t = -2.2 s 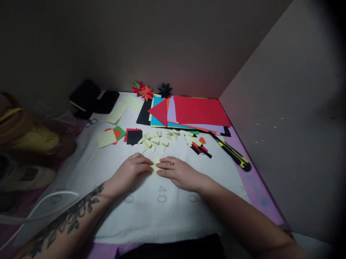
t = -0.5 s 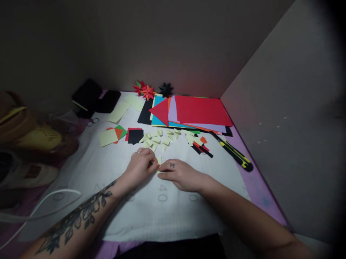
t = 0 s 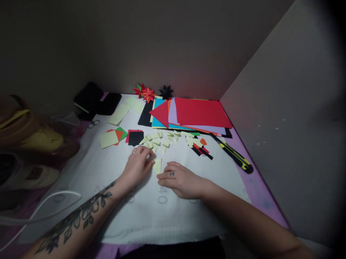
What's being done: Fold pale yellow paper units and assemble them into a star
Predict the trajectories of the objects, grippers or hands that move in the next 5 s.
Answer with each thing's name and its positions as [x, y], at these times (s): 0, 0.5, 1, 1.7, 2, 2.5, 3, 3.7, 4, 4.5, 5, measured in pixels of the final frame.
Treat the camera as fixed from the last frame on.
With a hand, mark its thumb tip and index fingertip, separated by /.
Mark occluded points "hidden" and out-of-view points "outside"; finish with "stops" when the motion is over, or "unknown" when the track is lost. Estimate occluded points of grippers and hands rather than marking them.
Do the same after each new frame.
left hand: [151, 160]/[153, 158] [149, 160]/[154, 158] [154, 167]/[155, 170] [159, 167]/[153, 154] [158, 166]/[151, 160] [155, 165]/[149, 159] [157, 166]/[151, 160] stops
right hand: [169, 183]/[158, 186] [169, 181]/[160, 182] [167, 174]/[159, 171] [164, 168]/[167, 175] [168, 167]/[168, 171] [165, 167]/[165, 169] [168, 166]/[165, 166] [168, 167]/[165, 168] [169, 167]/[165, 169] [167, 167]/[167, 171] [165, 171]/[166, 172]

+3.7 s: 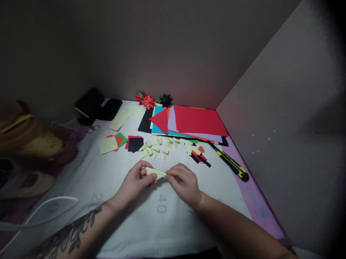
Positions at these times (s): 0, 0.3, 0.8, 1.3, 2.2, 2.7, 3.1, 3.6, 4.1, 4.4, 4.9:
left hand: [158, 174]/[151, 169] [158, 174]/[152, 169] [157, 175]/[151, 170] [156, 174]/[151, 169] [156, 174]/[151, 167] [155, 174]/[151, 167] [156, 174]/[151, 168] [158, 176]/[153, 167] [146, 161]/[141, 158] [150, 178]/[160, 173] [158, 174]/[158, 182]
right hand: [168, 175]/[166, 176] [169, 175]/[165, 177] [167, 175]/[168, 179] [165, 179]/[166, 180] [163, 173]/[165, 176] [163, 174]/[164, 177] [163, 175]/[163, 178] [161, 177]/[161, 181] [163, 178]/[164, 181] stops

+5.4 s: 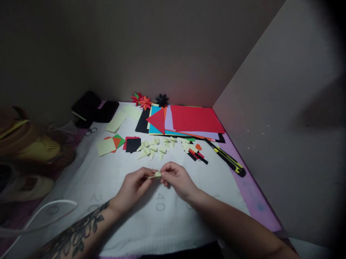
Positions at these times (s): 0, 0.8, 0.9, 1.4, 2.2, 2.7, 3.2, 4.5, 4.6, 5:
pale yellow folded paper piece: [156, 175] [158, 181] [158, 181] [154, 178] [152, 177] [149, 177] [154, 177] [154, 179] [154, 179] [152, 173]
left hand: [153, 178]/[154, 179] [151, 183]/[158, 186] [151, 181]/[157, 185] [156, 181]/[155, 178] [155, 177]/[152, 170] [155, 177]/[153, 174] [152, 171]/[151, 168] [152, 179]/[156, 179] [154, 178]/[155, 181] [157, 177]/[154, 183]
right hand: [161, 173]/[162, 173] [160, 174]/[162, 171] [160, 175]/[162, 172] [159, 178]/[162, 175] [161, 178]/[162, 175] [160, 180]/[160, 179] [162, 173]/[167, 171] [159, 182]/[161, 181] [160, 180]/[160, 180] [160, 176]/[159, 177]

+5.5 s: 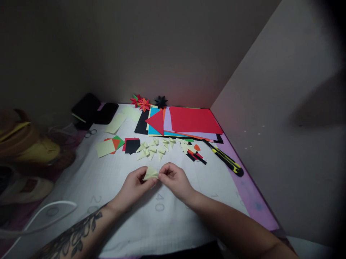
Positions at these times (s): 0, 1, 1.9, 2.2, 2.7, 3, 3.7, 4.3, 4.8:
pale yellow folded paper piece: [151, 173] [145, 174] [152, 180] [153, 181] [153, 181] [153, 183] [150, 180] [153, 174] [157, 175]
left hand: [158, 178]/[153, 181] [148, 172]/[149, 175] [152, 181]/[156, 179] [154, 183]/[158, 180] [155, 183]/[158, 180] [155, 184]/[158, 182] [153, 179]/[155, 182] [157, 179]/[153, 170] [151, 182]/[159, 176]
right hand: [159, 175]/[161, 175] [164, 173]/[170, 172] [164, 178]/[163, 182] [165, 180]/[163, 186] [164, 181]/[159, 185] [163, 180]/[160, 183] [160, 180]/[159, 184] [160, 174]/[161, 173] [164, 172]/[163, 171]

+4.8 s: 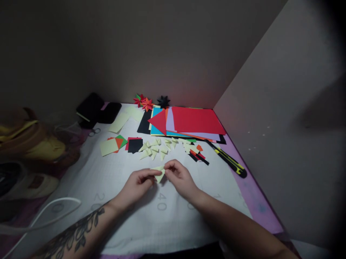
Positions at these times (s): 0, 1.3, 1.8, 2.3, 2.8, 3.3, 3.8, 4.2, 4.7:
left hand: [154, 181]/[161, 175] [154, 176]/[156, 177] [158, 178]/[153, 174] [160, 182]/[157, 171] [152, 170]/[147, 164] [156, 176]/[155, 169] [155, 173]/[154, 170] [154, 174]/[157, 172] [157, 175]/[157, 175]
right hand: [166, 171]/[165, 171] [165, 175]/[165, 175] [166, 170]/[170, 168] [162, 176]/[166, 172] [164, 172]/[169, 168] [162, 174]/[164, 179] [163, 176]/[158, 169] [167, 173]/[160, 167] [165, 167]/[161, 170]

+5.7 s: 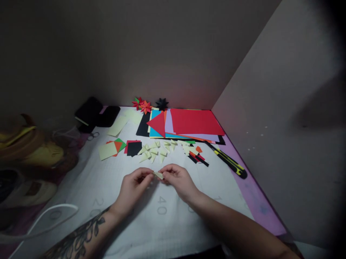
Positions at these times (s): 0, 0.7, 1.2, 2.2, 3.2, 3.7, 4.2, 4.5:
pale yellow folded paper piece: [158, 175] [159, 182] stops
left hand: [153, 175]/[153, 174] [156, 181]/[160, 180] [158, 184]/[162, 182] [155, 180]/[155, 184] [156, 183]/[158, 183] [156, 183]/[155, 190] [158, 184]/[158, 187] [161, 190]/[160, 182]
right hand: [161, 173]/[161, 173] [164, 178]/[160, 182] [164, 181]/[161, 186] [165, 181]/[164, 183] [164, 182]/[161, 186] [162, 184]/[160, 188] [163, 180]/[162, 185] [164, 177]/[164, 181]

